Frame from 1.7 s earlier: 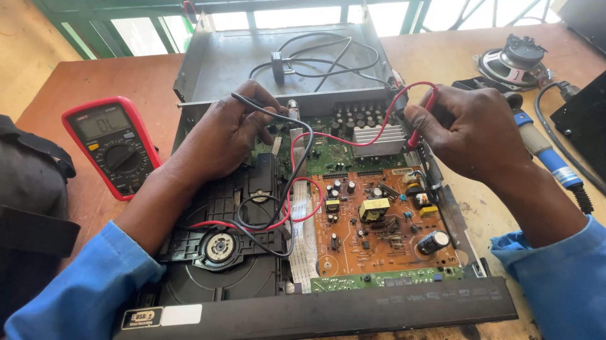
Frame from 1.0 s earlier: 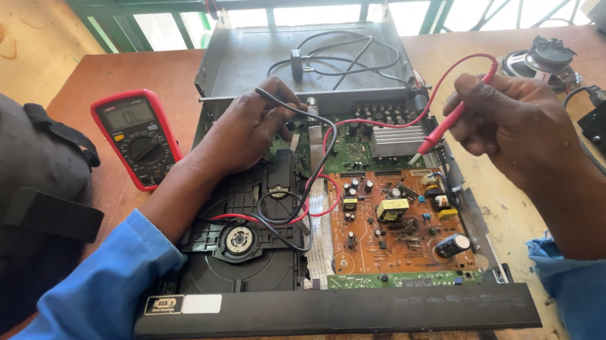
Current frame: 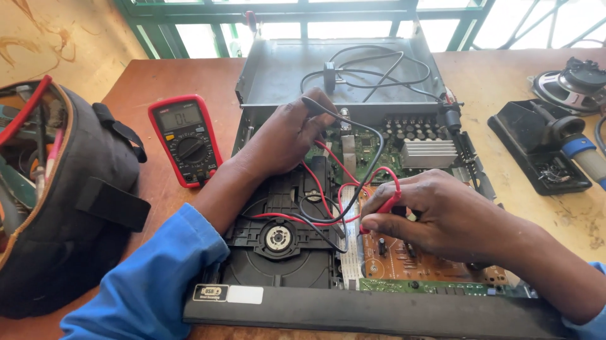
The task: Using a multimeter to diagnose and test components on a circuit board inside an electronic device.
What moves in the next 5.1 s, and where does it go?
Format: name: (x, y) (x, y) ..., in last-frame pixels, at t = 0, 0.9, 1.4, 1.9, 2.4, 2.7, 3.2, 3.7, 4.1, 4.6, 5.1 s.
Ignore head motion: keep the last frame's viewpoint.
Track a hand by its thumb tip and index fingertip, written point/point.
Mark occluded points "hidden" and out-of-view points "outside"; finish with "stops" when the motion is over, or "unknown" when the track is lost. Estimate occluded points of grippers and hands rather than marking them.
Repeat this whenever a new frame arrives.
red multimeter probe: (381, 212) (389, 213) (443, 224) (455, 236) (453, 235) (492, 218) (526, 264) (543, 271) (520, 271) (527, 277) (546, 275)
right hand: (367, 226)/(361, 224) (371, 232)/(366, 229) (459, 297)/(426, 259) (475, 302)/(450, 272) (485, 319)/(440, 268) (553, 326)/(452, 240) outside/(506, 260) (578, 331)/(519, 255) (531, 296)/(504, 260) (545, 294)/(502, 271) (569, 290)/(520, 268)

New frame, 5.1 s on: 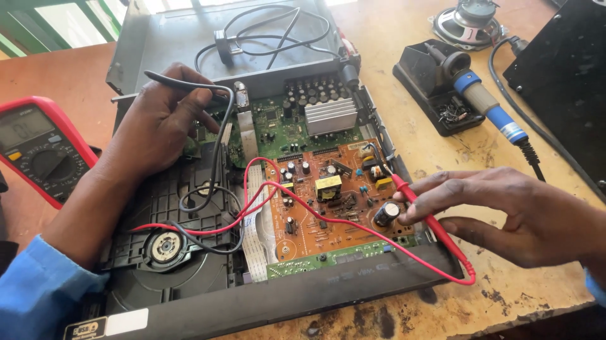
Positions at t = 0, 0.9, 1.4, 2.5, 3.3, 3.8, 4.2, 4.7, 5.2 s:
red multimeter probe: (428, 219) (407, 219) (457, 199) (422, 174) (402, 198) (409, 204) (411, 205) (392, 195) (393, 196)
black multimeter probe: (175, 87) (184, 95) (181, 88) (174, 110) (193, 112) (137, 44) (428, 284) (410, 291) (405, 286)
open DVD player chassis with circuit boards: (265, 191) (265, 191) (265, 191) (265, 191) (279, 193) (273, 205) (277, 204) (269, 209) (271, 204)
left hand: (207, 93)/(209, 96) (209, 99)/(209, 102) (209, 94)/(207, 98) (187, 106)/(190, 116) (193, 106)/(193, 113) (186, 38)/(181, 48) (468, 286)/(413, 257) (440, 292)/(401, 253) (450, 291)/(398, 257)
right hand: (448, 229)/(405, 217) (403, 270)/(403, 201) (445, 228)/(449, 189) (408, 201)/(409, 191) (479, 280)/(411, 223) (431, 232)/(418, 240) (426, 228)/(417, 239) (416, 223)/(405, 224) (416, 227)/(412, 231)

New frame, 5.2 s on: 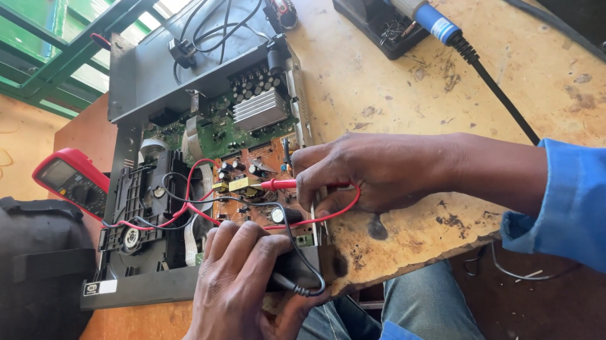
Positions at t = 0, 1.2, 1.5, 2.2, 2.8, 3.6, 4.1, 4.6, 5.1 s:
red multimeter probe: (289, 184) (284, 191) (280, 194) (269, 204) (276, 212) (274, 194) (276, 187) (238, 207) outside
black multimeter probe: (275, 279) (279, 277) (276, 284) (284, 278) hidden hidden hidden (248, 327) outside
open DVD player chassis with circuit boards: (208, 189) (207, 187) (204, 187) (190, 190) (190, 191) (196, 189) (203, 189) (188, 201) (2, 277)
left hand: (324, 289)/(292, 247) (340, 278)/(285, 256) (334, 277)/(286, 258) (285, 234)/(291, 244) (271, 237)/(277, 267) (297, 237)/(301, 246) (313, 258)/(305, 234) (293, 327)/(262, 281) unknown
right hand: (313, 217)/(312, 220) (321, 235)/(308, 218) (316, 239)/(305, 224) (291, 236)/(302, 233) (287, 233)/(306, 240) (280, 220)/(291, 221) (308, 213)/(307, 209) (271, 247)/(270, 240) outside

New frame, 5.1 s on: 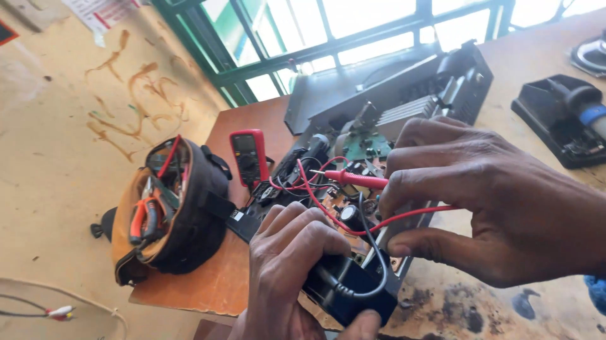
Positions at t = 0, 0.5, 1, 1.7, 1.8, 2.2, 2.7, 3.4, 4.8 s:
red multimeter probe: (362, 180) (293, 176) (300, 184) (292, 188) (294, 189) (294, 193) (299, 188) stops
black multimeter probe: (318, 271) (232, 233) (245, 240) (245, 245) (244, 245) (244, 249) (239, 249) (246, 249) (222, 254)
open DVD player chassis with circuit boards: (350, 179) (336, 169) (342, 174) (343, 172) (344, 172) (342, 174) (344, 174) (346, 175) (341, 185)
left hand: (376, 322)/(343, 264) (246, 251)/(240, 250) (279, 266)/(269, 264) (285, 254)/(269, 271) (283, 255)/(270, 269) (281, 251)/(264, 270) (276, 252)/(269, 270) (281, 253)/(272, 274) (239, 248)/(257, 263)
right hand: (385, 252)/(392, 232) (298, 234)/(322, 224) (307, 240)/(334, 224) (296, 250)/(342, 239) (296, 252)/(336, 240) (289, 254)/(325, 245) (294, 252)/(343, 237) (301, 263)/(342, 240) (312, 254)/(340, 237)

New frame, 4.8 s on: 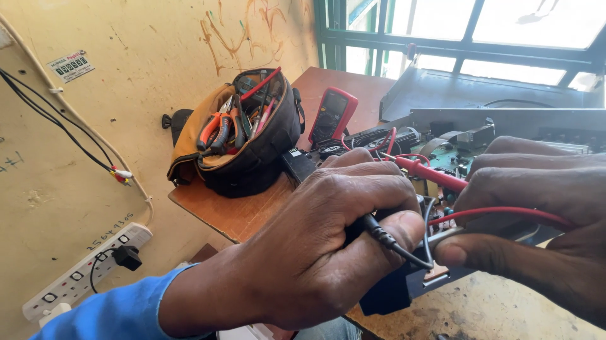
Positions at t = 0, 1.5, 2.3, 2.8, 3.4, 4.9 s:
red multimeter probe: (434, 176) (539, 169) (601, 150) outside (554, 178) (528, 186)
black multimeter probe: (366, 221) hidden (389, 109) (442, 113) (484, 187) (478, 200)
open DVD player chassis with circuit boards: (440, 184) (468, 222) (482, 218) stops
left hand: (416, 222)/(402, 246) outside (409, 96)/(417, 130) (443, 70)/(474, 96) (493, 199)/(499, 196) (479, 209)/(458, 213)
right hand: (437, 253)/(463, 243) (569, 191)/(551, 196) unknown

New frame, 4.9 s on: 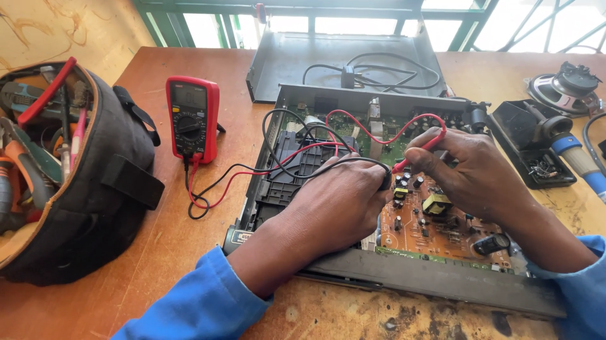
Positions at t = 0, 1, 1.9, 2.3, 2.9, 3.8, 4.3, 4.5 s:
right hand: (410, 155)/(408, 159) (404, 161)/(397, 173) (401, 165)/(397, 172) (401, 164)/(400, 175) (402, 164)/(395, 172) stops

